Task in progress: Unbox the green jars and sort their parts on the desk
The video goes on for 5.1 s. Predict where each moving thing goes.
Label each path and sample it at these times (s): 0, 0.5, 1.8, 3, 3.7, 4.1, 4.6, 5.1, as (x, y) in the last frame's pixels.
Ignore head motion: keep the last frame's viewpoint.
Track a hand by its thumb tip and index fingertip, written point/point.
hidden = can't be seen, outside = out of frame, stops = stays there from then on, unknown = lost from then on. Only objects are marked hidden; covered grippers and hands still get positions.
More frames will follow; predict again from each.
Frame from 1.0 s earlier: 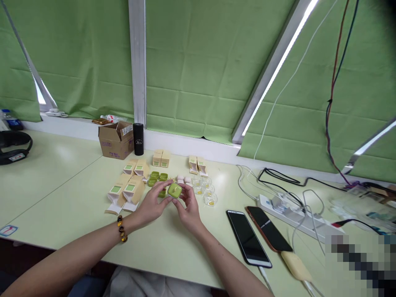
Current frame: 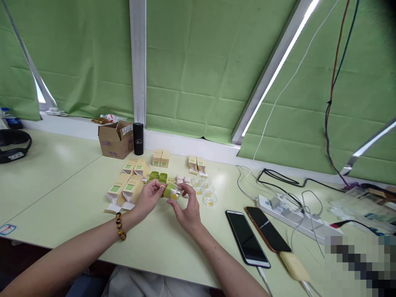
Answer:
green jar shell: (169, 191) (161, 185) (162, 185) (169, 191) (174, 191) stops
clear plastic jar cover: (176, 193) (183, 185) (198, 197) (200, 201) stops
white inner jar pod: (173, 192) (167, 186) (168, 186) (174, 190) (168, 193) (169, 194) stops
small yellow ring-shaped piece: (163, 189) hidden hidden hidden (180, 192) hidden hidden hidden
left hand: (167, 186)/(162, 189) (161, 181)/(157, 184) (163, 184)/(158, 184) (173, 194)/(175, 192) (169, 197)/(172, 187) (171, 199)/(172, 189) (169, 198)/(175, 191) (169, 199)/(178, 191)
right hand: (171, 199)/(181, 185) (182, 191)/(185, 181) (205, 199)/(203, 203) (171, 197)/(175, 185) (172, 195)/(180, 182) (177, 192)/(179, 185) (174, 194)/(171, 185) (174, 196)/(171, 186)

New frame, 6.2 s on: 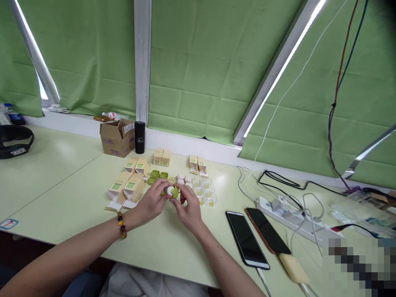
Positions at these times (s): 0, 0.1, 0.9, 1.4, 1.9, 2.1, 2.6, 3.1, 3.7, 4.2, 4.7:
green jar shell: (175, 192) (176, 192) (167, 203) (187, 196) (201, 182) (200, 182) (199, 182) (192, 183) (176, 190) (178, 192) (179, 193)
white inner jar pod: (170, 191) (168, 188) (161, 176) (174, 186) (181, 188) (181, 189) (181, 190) (181, 191) hidden hidden hidden
small yellow ring-shaped piece: hidden hidden hidden hidden (207, 185) (207, 186) (205, 187) (197, 190) (182, 196) (183, 197) (179, 193)
left hand: (168, 193)/(173, 186) (166, 190)/(171, 183) (158, 174)/(160, 168) (175, 188)/(178, 184) (181, 189)/(181, 192) (180, 189)/(181, 192) (180, 189)/(181, 193) (170, 180)/(174, 179) (170, 196)/(173, 189) (173, 193)/(174, 201) (171, 196)/(174, 184)
right hand: (173, 197)/(173, 185) (175, 195)/(177, 184) (168, 210)/(169, 194) (184, 203)/(192, 191) (198, 185)/(205, 179) (197, 186)/(204, 179) (196, 186)/(202, 180) (192, 187)/(194, 178) (178, 196)/(181, 183) (174, 197)/(181, 187) (177, 197)/(182, 186)

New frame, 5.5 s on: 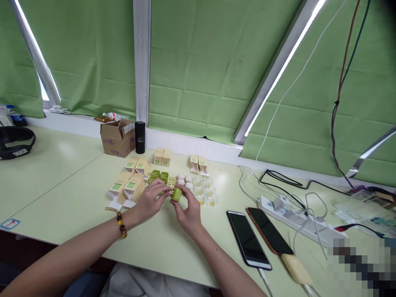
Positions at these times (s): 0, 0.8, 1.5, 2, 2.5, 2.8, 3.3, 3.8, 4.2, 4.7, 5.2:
green jar shell: (176, 195) (176, 194) (175, 192) (175, 195) (175, 196) (176, 195) (176, 194) (172, 189) (165, 178) (158, 172) (156, 173)
left hand: (169, 193)/(174, 190) (169, 192)/(172, 192) (172, 196)/(176, 184) (171, 198)/(177, 189) (171, 198)/(178, 190) (170, 197)/(177, 189) (170, 196)/(176, 187) (168, 192)/(172, 182) (164, 184)/(162, 172) (155, 171)/(158, 176) (153, 171)/(154, 177)
right hand: (174, 199)/(176, 187) (173, 199)/(174, 185) (178, 199)/(178, 187) (182, 196)/(174, 192) (181, 194)/(176, 196) (181, 195)/(176, 198) (180, 198)/(175, 199) (179, 199)/(175, 201) (183, 195)/(178, 198) (179, 189)/(176, 191) (174, 188)/(170, 189)

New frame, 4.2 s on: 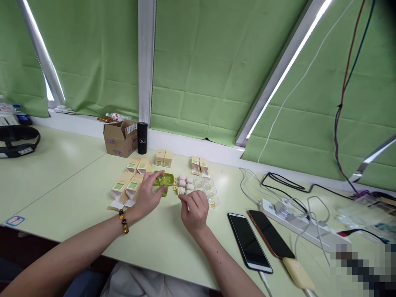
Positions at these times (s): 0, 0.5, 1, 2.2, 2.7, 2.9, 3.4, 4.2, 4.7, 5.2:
green jar shell: (167, 179) (159, 173) (157, 173) (152, 185) (153, 189) (153, 189) stops
left hand: (165, 184)/(164, 172) (157, 171)/(159, 177) (155, 172)/(156, 178) (153, 181)/(153, 186) (145, 190)/(146, 196) (144, 189)/(147, 195) (145, 188)/(147, 192) (147, 185)/(151, 187) (156, 175)/(159, 174) (163, 161)/(168, 156)
right hand: (184, 196)/(180, 198) (180, 190)/(177, 192) (175, 189)/(171, 190) (168, 209)/(164, 206) (166, 208)/(161, 199) (166, 208)/(162, 197) (164, 207)/(162, 194) (165, 208)/(164, 206) stops

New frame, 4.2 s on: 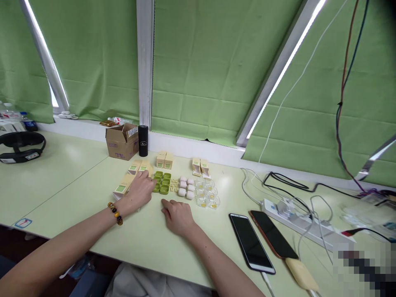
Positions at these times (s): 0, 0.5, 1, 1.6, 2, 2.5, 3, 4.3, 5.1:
small cream carton with green label: (168, 163) (168, 163) (168, 163) (170, 164) (178, 166) (174, 199) (173, 202) (174, 200) (175, 198)
left hand: (148, 187)/(152, 189) (157, 177)/(160, 176) (164, 163)/(169, 157) (169, 166)/(171, 162) (179, 160)/(173, 157) (173, 195)/(170, 188) (170, 205)/(174, 192) (176, 212)/(167, 201) (167, 202)/(174, 201)
right hand: (166, 209)/(165, 208) (167, 211)/(166, 210) (166, 212)/(166, 210) (166, 212)/(166, 210) (168, 208)/(164, 202) (182, 189)/(179, 192) (183, 196)/(182, 188) (184, 213)/(180, 192) (179, 209)/(183, 190)

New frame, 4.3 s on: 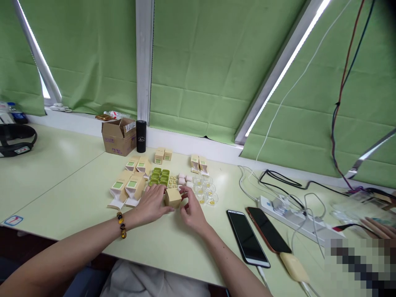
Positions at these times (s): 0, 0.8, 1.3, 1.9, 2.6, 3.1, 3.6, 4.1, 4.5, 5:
small cream carton with green label: (173, 197) (174, 195) (174, 195) (177, 195) (171, 193) (173, 196) (171, 191) (168, 190) (170, 188) (168, 186)
green jar with clear cover: hidden hidden hidden hidden (173, 192) (177, 193) (180, 194) (181, 198) (171, 209) (174, 204)
left hand: (174, 208)/(166, 198) (166, 199)/(173, 198) (168, 198)/(174, 198) (170, 202)/(174, 194) (168, 200)/(173, 181) (168, 199)/(180, 190) (166, 194)/(176, 183) (166, 193)/(175, 181) (164, 195)/(179, 189) (164, 192)/(177, 183)
right hand: (182, 210)/(179, 189) (178, 206)/(183, 187) (178, 206)/(182, 187) (195, 194)/(197, 182) (188, 200)/(183, 195) (180, 196)/(180, 194) (187, 193)/(187, 196) (188, 195)/(188, 198) (175, 204)/(177, 208) (178, 200)/(179, 203)

